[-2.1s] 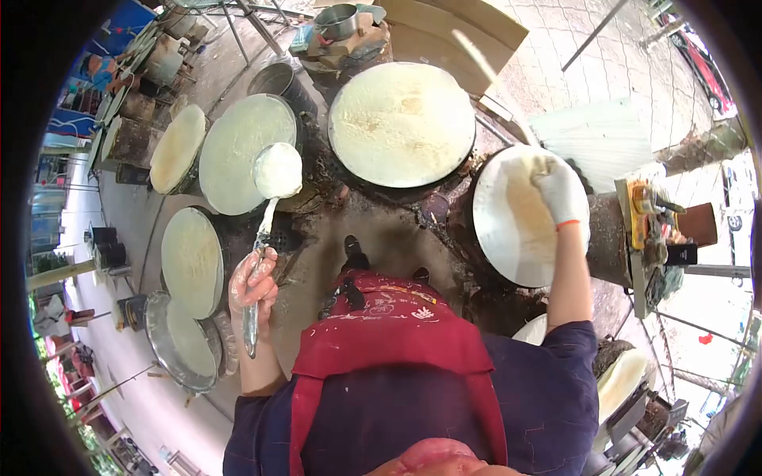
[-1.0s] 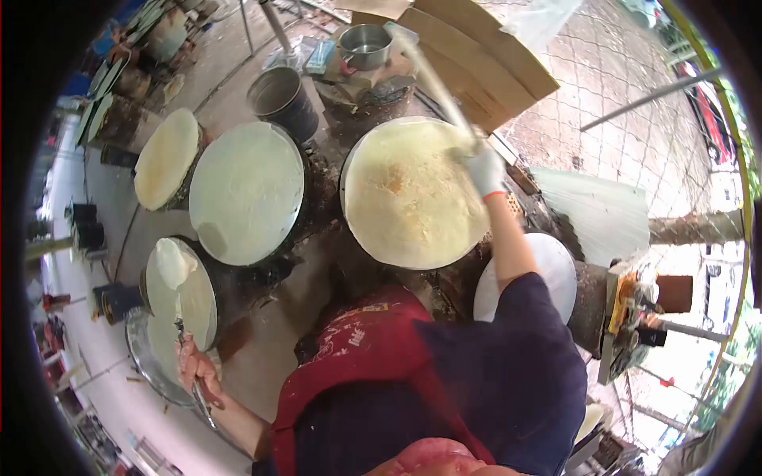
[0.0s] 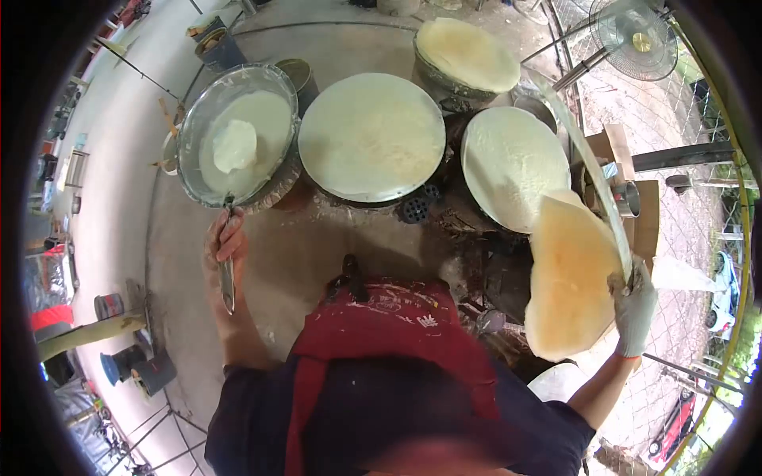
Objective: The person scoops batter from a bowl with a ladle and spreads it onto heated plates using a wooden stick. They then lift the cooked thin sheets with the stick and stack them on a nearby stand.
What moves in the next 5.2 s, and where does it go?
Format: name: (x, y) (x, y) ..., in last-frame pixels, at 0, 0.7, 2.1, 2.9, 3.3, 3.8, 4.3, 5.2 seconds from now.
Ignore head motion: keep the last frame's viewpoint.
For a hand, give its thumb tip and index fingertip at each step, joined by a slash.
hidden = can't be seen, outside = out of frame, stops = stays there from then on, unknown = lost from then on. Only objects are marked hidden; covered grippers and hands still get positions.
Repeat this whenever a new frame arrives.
metal ladle: (231, 200) (200, 162) (196, 115) (199, 122) (189, 123) (173, 136) (166, 137) (202, 110)
long flat wooden stick: (595, 173) outside (456, 167) (445, 120) (417, 174) (276, 84) (341, 52) outside
thin round cooked sheet: (571, 278) (481, 7) (447, 57) (447, 57) (447, 57) (447, 57) (447, 57) hidden
thin round cooked sheet: (371, 137) (371, 137) (371, 137) (372, 141) (365, 138) (327, 120) (318, 125) (444, 2)
left hand: (219, 215)/(235, 212) (188, 189)/(203, 178) (171, 134)/(181, 127) (173, 136)/(180, 137) (168, 138)/(178, 138) (157, 150)/(163, 153) (153, 150)/(159, 154) (185, 128)/(196, 124)
right hand: (619, 277)/(625, 256) outside (430, 184)/(441, 180) (433, 154)/(447, 151) (373, 203)/(394, 204) (268, 118)/(290, 111) (331, 101)/(341, 101) outside

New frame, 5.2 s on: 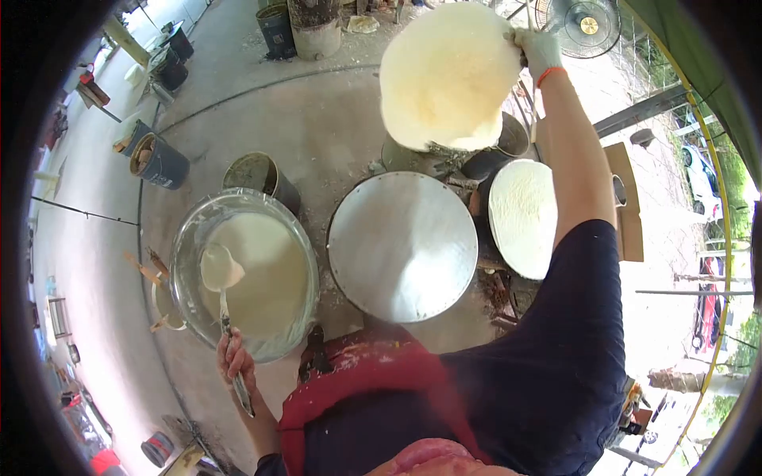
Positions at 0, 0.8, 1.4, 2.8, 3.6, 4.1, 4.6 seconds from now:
metal ladle: (224, 309) (233, 303) (271, 289) (188, 367) (618, 424) (615, 382) (636, 350)
long flat wooden stick: (527, 18) (490, 160) (350, 316) (410, 392) (565, 443) (595, 409) (606, 390)
thin round cooked sheet: (449, 79) (454, 107) stops
left hand: (220, 339)/(231, 331) (223, 335)/(232, 327) (258, 305)/(257, 305) (207, 394)/(215, 382) (617, 424)/(608, 427) (611, 385)/(610, 381) (626, 356)/(623, 356)
right hand: (512, 35)/(511, 41) (493, 133)/(505, 139) (359, 379)/(372, 359) (403, 439)/(421, 424) (547, 454)/(549, 451) (582, 415)/(580, 416) (595, 396)/(594, 394)

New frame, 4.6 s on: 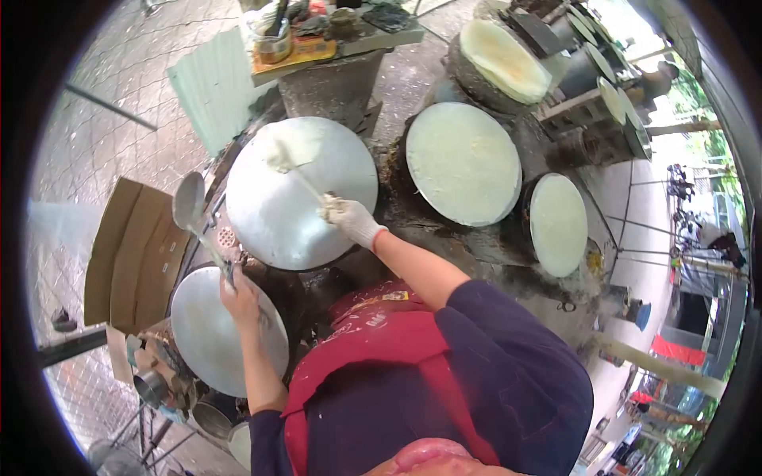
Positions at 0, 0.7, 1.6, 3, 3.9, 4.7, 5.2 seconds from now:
metal ladle: (208, 244) (239, 304) (266, 319) (240, 352) (290, 343) (306, 320) (288, 210)
long flat wooden stick: (307, 184) (315, 165) (290, 199) (289, 268) (341, 213) (290, 157) (385, 169)
left hand: (238, 269)/(241, 266) (265, 312)/(274, 313) (288, 319)/(295, 323) (270, 368)/(274, 369) (316, 346)/(323, 347) (335, 326)/(342, 328) (306, 225)/(310, 230)
right hand: (334, 210)/(331, 207) (350, 173)/(343, 173) (345, 174)/(337, 173) (306, 286)/(309, 282) (394, 230)/(397, 228) (335, 167)/(332, 151) (405, 192)/(398, 190)

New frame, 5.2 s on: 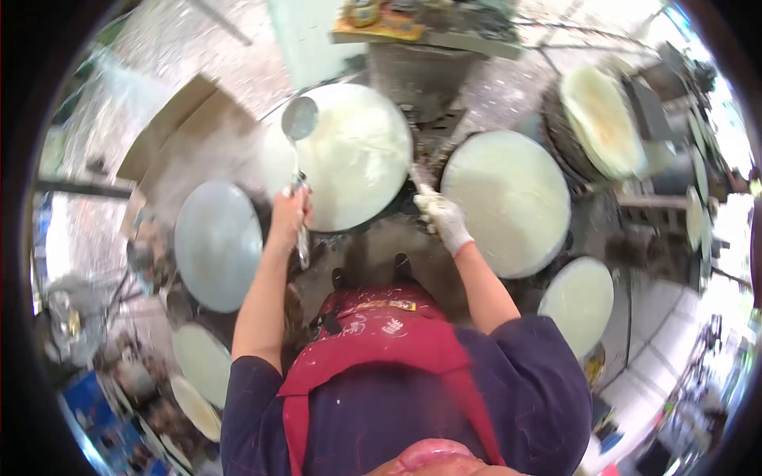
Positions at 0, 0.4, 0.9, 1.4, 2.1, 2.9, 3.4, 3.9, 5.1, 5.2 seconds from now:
metal ladle: (296, 167) (322, 170) (293, 191) (184, 240) (165, 289) (184, 339) (198, 347) (196, 335) (198, 377) (210, 385)
long flat wooden stick: (412, 169) (366, 205) (370, 197) (321, 218) (199, 247) (194, 240) (192, 226) (203, 253) (215, 297) (228, 279)
left hand: (305, 187)/(309, 194) (325, 177)/(328, 188) (280, 198)/(275, 201) (188, 246)/(199, 252) (179, 302)/(179, 302) (202, 350)/(205, 352) (214, 353)/(217, 355) (207, 340)/(210, 344) (214, 388)/(217, 387) (226, 394)/(229, 394)
right hand: (420, 200)/(417, 195) (371, 243)/(371, 235) (383, 227)/(382, 219) (342, 238)/(340, 223) (226, 267)/(230, 257) (219, 238)/(221, 232) (218, 217)/(219, 212) (221, 226)/(220, 228) (239, 316)/(247, 310) (249, 302)/(257, 301)

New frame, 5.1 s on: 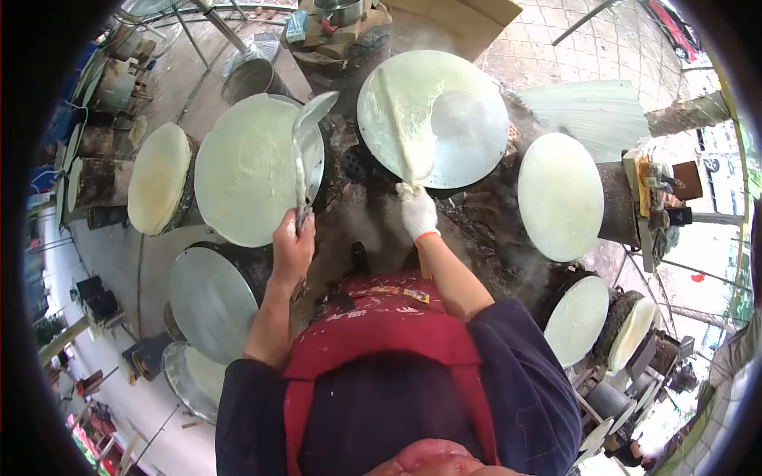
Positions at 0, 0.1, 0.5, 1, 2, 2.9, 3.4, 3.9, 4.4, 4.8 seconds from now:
metal ladle: (300, 178) (294, 202) (319, 215) (367, 220) (397, 197) (436, 115) (436, 170) (296, 301) (225, 398) (230, 371)
long flat wooden stick: (399, 143) (442, 156) (457, 144) (488, 126) (497, 160) (503, 165) (436, 159) (478, 178) (249, 360) (256, 382)
left hand: (310, 215)/(310, 216) (305, 235)/(306, 238) (337, 247)/(340, 253) (389, 251)/(389, 258) (416, 232)/(415, 241) (441, 127)/(438, 134) (447, 172)/(450, 180) (297, 327)/(313, 332) (235, 407)/(234, 405) (236, 382)/(239, 383)
right hand: (401, 187)/(406, 189) (434, 194)/(434, 201) (474, 197)/(476, 203) (507, 169)/(504, 175) (502, 199)/(495, 195) (507, 213)/(506, 204) (466, 211)/(458, 207) (487, 224)/(481, 213) (294, 392)/(288, 375) (286, 415)/(284, 399)

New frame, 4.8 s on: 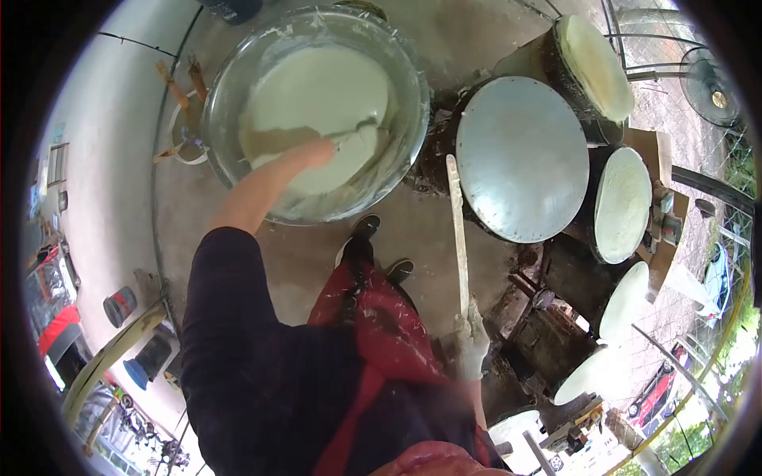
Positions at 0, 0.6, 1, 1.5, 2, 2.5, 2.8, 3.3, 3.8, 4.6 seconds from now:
metal ladle: (343, 138) (321, 273) (172, 197) (459, 163) (588, 182) (488, 84) (450, 118) (440, 154) (447, 205) (450, 177)
long flat wooden stick: (460, 244) (376, 275) (453, 247) (542, 236) (585, 195) (583, 178) (551, 163) (586, 159) (560, 150) (542, 175)
left hand: (328, 153)/(323, 155) (308, 280)/(323, 296) (159, 208)/(185, 213) (431, 166)/(444, 202) (596, 200)/(578, 200) (497, 151)/(479, 133) (448, 167)/(446, 175) (449, 202)/(444, 211) (463, 237)/(465, 244) (458, 209)/(445, 210)
right hand: (459, 318)/(472, 303) (411, 345)/(414, 329) (441, 335)/(459, 312) (518, 307)/(525, 288) (575, 243)/(575, 233) (578, 231)/(583, 221) (554, 221)/(553, 214) (587, 207)/(580, 201) (581, 198)/(575, 183) (580, 202)/(570, 192)

